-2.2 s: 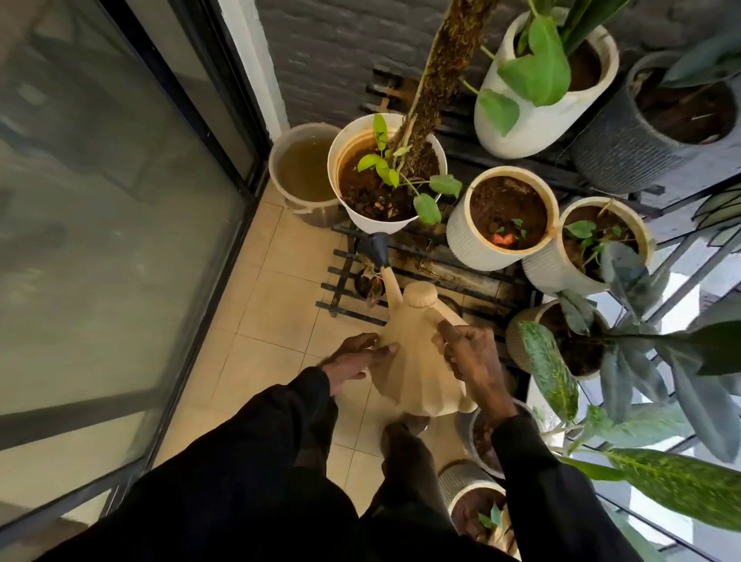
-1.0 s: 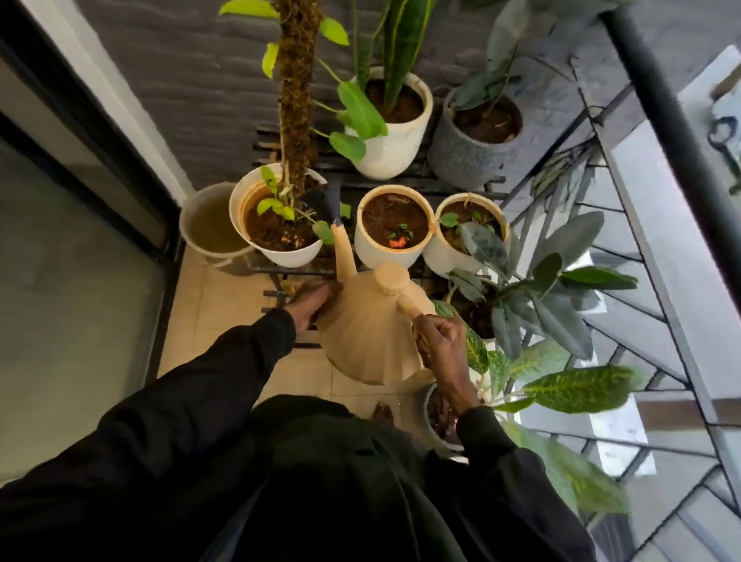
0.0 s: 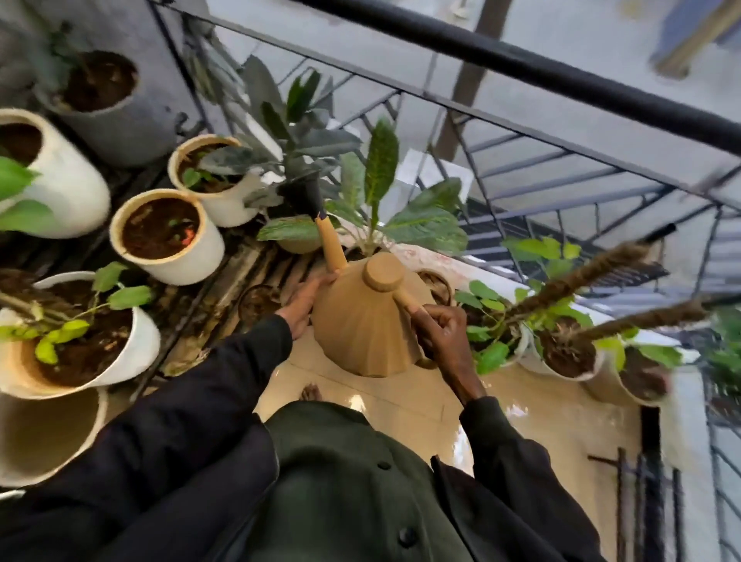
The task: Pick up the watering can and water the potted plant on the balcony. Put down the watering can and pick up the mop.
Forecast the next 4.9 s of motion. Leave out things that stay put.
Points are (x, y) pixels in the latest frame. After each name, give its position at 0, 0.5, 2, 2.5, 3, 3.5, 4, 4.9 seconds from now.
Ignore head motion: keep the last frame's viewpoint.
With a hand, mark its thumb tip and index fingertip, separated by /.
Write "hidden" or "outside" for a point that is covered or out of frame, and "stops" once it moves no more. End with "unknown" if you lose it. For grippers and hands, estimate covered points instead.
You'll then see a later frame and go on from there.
beige watering can with black spout: (368, 315) (542, 447) outside outside outside outside outside outside
left hand: (341, 271)/(342, 280) (524, 383)/(512, 380) outside outside outside/(699, 554) outside/(664, 535) outside/(697, 561) outside
right hand: (410, 302)/(416, 337) (602, 468)/(582, 482) outside outside outside outside outside outside

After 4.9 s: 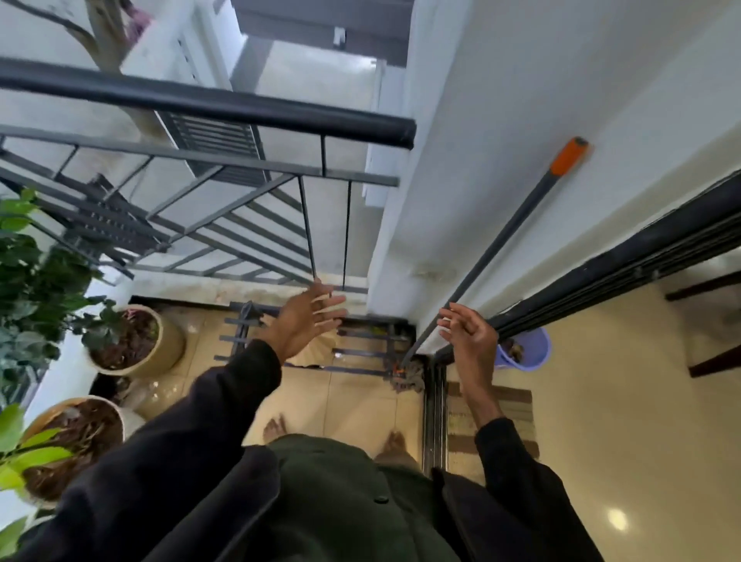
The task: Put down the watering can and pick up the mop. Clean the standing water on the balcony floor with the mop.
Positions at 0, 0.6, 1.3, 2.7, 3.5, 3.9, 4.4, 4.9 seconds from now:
mop with grey and orange handle: (492, 253) (492, 253) (503, 262) (485, 401) (251, 415) (209, 404) (140, 391) (143, 327)
left hand: (323, 284)/(338, 292) (490, 258)/(495, 255) (512, 268)/(512, 259) (456, 414)/(468, 384) (250, 413)/(260, 399) (224, 411)/(227, 400) (154, 402)/(162, 383) (160, 348)/(163, 334)
right hand: (453, 320)/(449, 308) (524, 304)/(520, 281) (545, 300)/(546, 275) (509, 358)/(539, 405) (229, 419)/(256, 444) (158, 371)/(188, 399) (68, 361)/(86, 406) (76, 276)/(105, 317)

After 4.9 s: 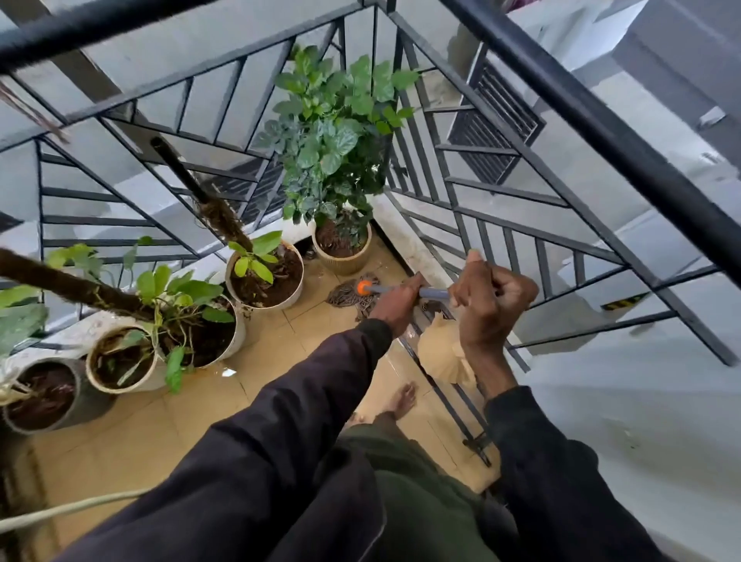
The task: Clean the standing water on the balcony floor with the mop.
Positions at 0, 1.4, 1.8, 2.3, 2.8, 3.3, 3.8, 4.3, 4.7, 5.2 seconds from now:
mop with grey and orange handle: (431, 294) (451, 191) (433, 160) (440, 160) (431, 123) (446, 142) (430, 195) (433, 155) (438, 158) (428, 190)
left hand: (407, 303)/(418, 297) (426, 230)/(439, 216) (426, 193)/(428, 189) (424, 209)/(436, 199) (423, 163)/(428, 157) (433, 181)/(437, 176) (414, 234)/(419, 228) (419, 189)/(428, 183) (425, 196)/(432, 190) (416, 222)/(419, 220)
right hand: (469, 253)/(459, 298) (491, 133)/(494, 151) (476, 78)/(473, 95) (494, 60)/(499, 70) (465, 42)/(465, 49) (498, 49)/(496, 52) (489, 113)/(492, 117) (473, 94)/(471, 89) (488, 75)/(481, 83) (492, 104)/(491, 110)

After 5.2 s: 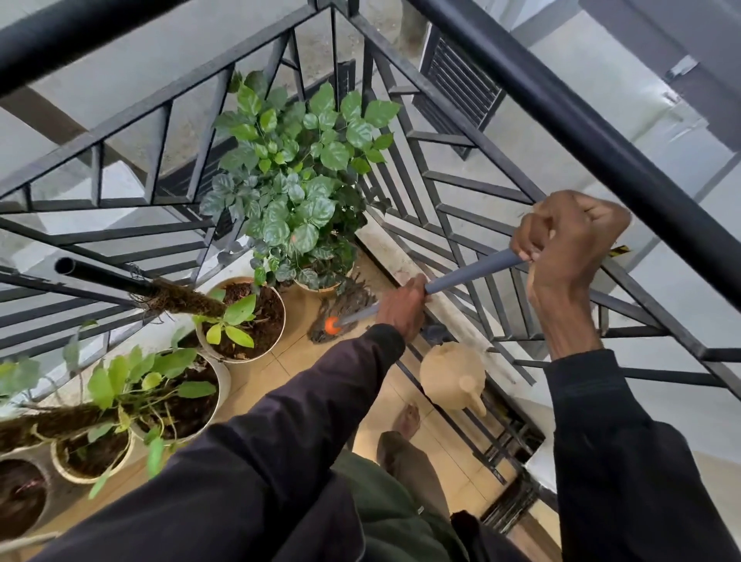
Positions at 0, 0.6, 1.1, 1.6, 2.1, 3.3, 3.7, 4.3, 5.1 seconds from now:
mop with grey and orange handle: (440, 284) (439, 258) (441, 284) (442, 285) (444, 285) (392, 299) (418, 268) (369, 336) (326, 316)
left hand: (421, 295)/(423, 292) (422, 270)/(432, 265) (420, 300)/(427, 292) (430, 298)/(439, 286) (430, 302)/(440, 293) (385, 310)/(390, 304) (404, 279)/(416, 273) (357, 349)/(365, 335) (327, 314)/(329, 306)
right hand: (533, 205)/(542, 230) (510, 214)/(515, 242) (533, 214)/(535, 244) (530, 220)/(550, 257) (512, 200)/(522, 228) (461, 210)/(472, 239) (489, 202)/(496, 233) (436, 267)/(442, 292) (358, 297)/(361, 332)

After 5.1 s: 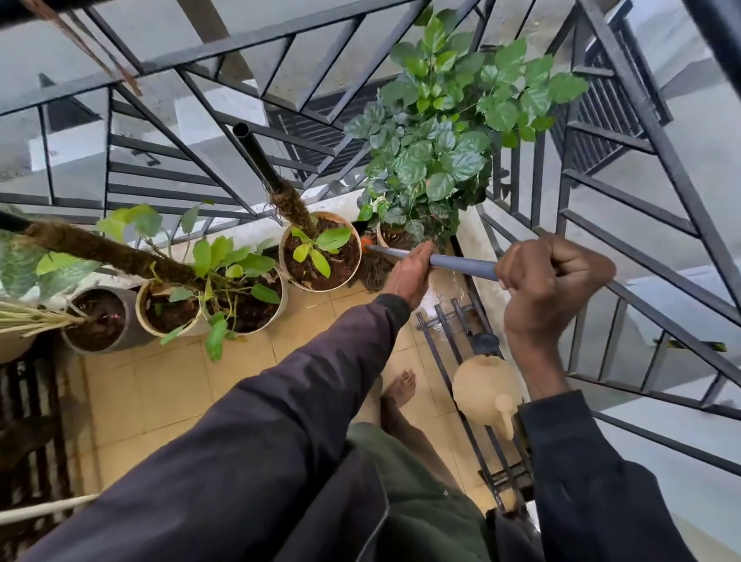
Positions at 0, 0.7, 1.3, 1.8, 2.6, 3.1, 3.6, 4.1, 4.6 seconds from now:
mop with grey and orange handle: (442, 261) (446, 311) (447, 251) (441, 289) (450, 254) (452, 286) (444, 251) (438, 274) (389, 332)
left hand: (424, 267)/(430, 260) (424, 318)/(426, 314) (425, 261)/(434, 256) (426, 300)/(426, 293) (429, 266)/(439, 257) (432, 300)/(438, 289) (421, 261)/(432, 254) (414, 288)/(426, 274) (373, 340)/(383, 324)
right hand: (517, 240)/(515, 271) (543, 249)/(560, 278) (509, 219)/(516, 250) (526, 222)/(537, 250) (517, 213)/(512, 248) (538, 217)/(543, 243) (512, 220)/(510, 244) (518, 227)/(517, 256) (458, 285)/(463, 316)

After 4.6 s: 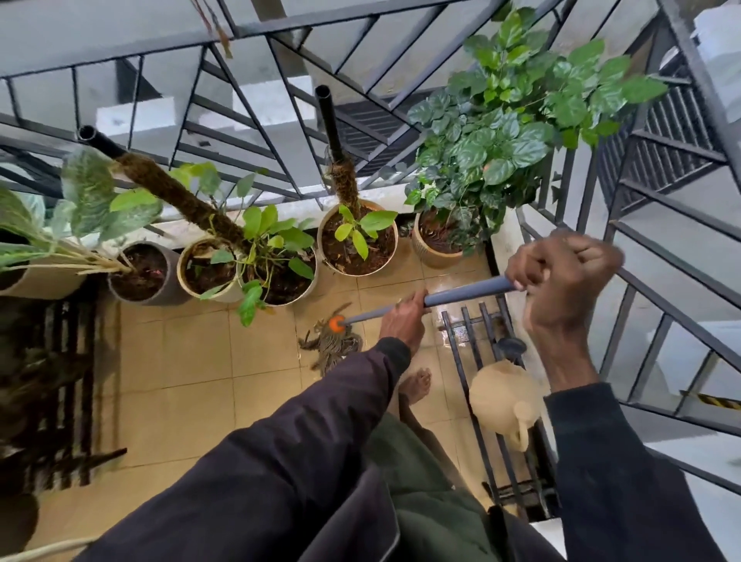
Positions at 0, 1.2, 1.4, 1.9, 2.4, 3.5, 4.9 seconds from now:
mop with grey and orange handle: (435, 299) (331, 299) (320, 279) (317, 276) (301, 312) (306, 302) (254, 334)
left hand: (410, 315)/(422, 301) (342, 306)/(347, 294) (332, 285)/(338, 269) (335, 282)/(337, 272) (319, 319)/(323, 312) (323, 309)/(326, 302) (267, 340)/(280, 324)
right hand: (523, 245)/(529, 269) (351, 261)/(343, 295) (333, 253)/(316, 284) (331, 219)/(318, 247) (332, 247)/(315, 270) (337, 232)/(327, 253) (281, 291)/(262, 314)

